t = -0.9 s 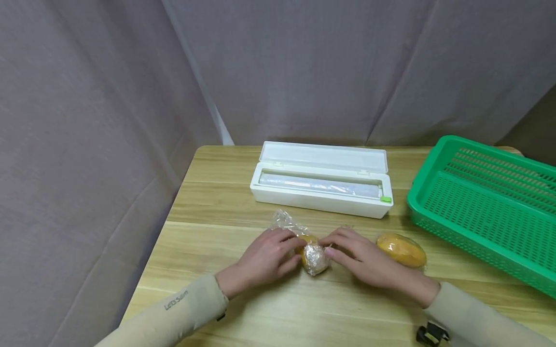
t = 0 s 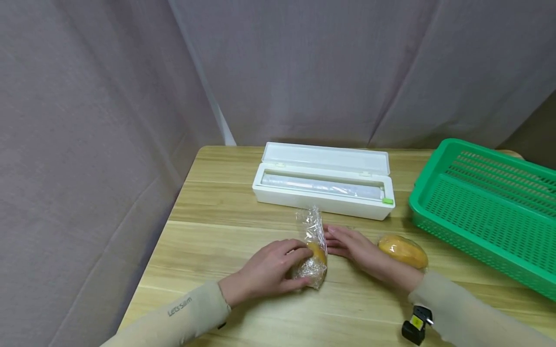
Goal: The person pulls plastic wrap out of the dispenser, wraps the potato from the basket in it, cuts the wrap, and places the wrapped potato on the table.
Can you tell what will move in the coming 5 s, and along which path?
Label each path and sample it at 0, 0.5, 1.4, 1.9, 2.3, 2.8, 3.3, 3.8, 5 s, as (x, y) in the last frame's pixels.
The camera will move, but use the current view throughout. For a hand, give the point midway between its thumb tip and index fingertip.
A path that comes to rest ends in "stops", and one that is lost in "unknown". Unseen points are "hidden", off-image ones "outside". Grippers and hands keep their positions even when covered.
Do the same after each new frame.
yellow potato in plastic wrap: (313, 263) (313, 262) (311, 260) (311, 257) (310, 256) (310, 256) (310, 256) (310, 255) (314, 251)
left hand: (321, 265) (322, 266) (319, 260) (318, 255) (309, 254) (307, 256) (308, 253) (306, 250) (305, 245)
right hand: (335, 227) (324, 222) (327, 219) (322, 229) (321, 242) (319, 255) (317, 255) (316, 251) (322, 247)

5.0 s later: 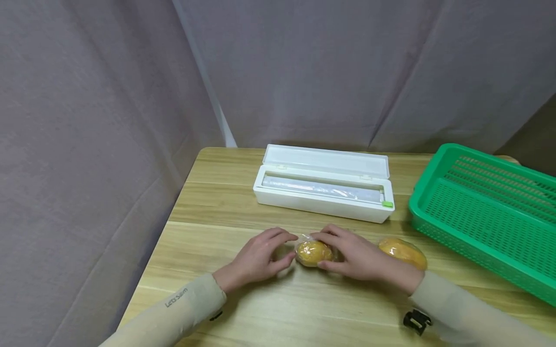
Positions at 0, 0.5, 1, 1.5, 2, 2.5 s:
yellow potato in plastic wrap: (314, 253) (326, 254) (327, 248) (325, 243) (338, 240) (347, 244)
left hand: (305, 247) (302, 244) (289, 228) (270, 221) (260, 217) (256, 218)
right hand: (322, 248) (333, 246) (334, 234) (330, 241) (344, 239) (350, 239)

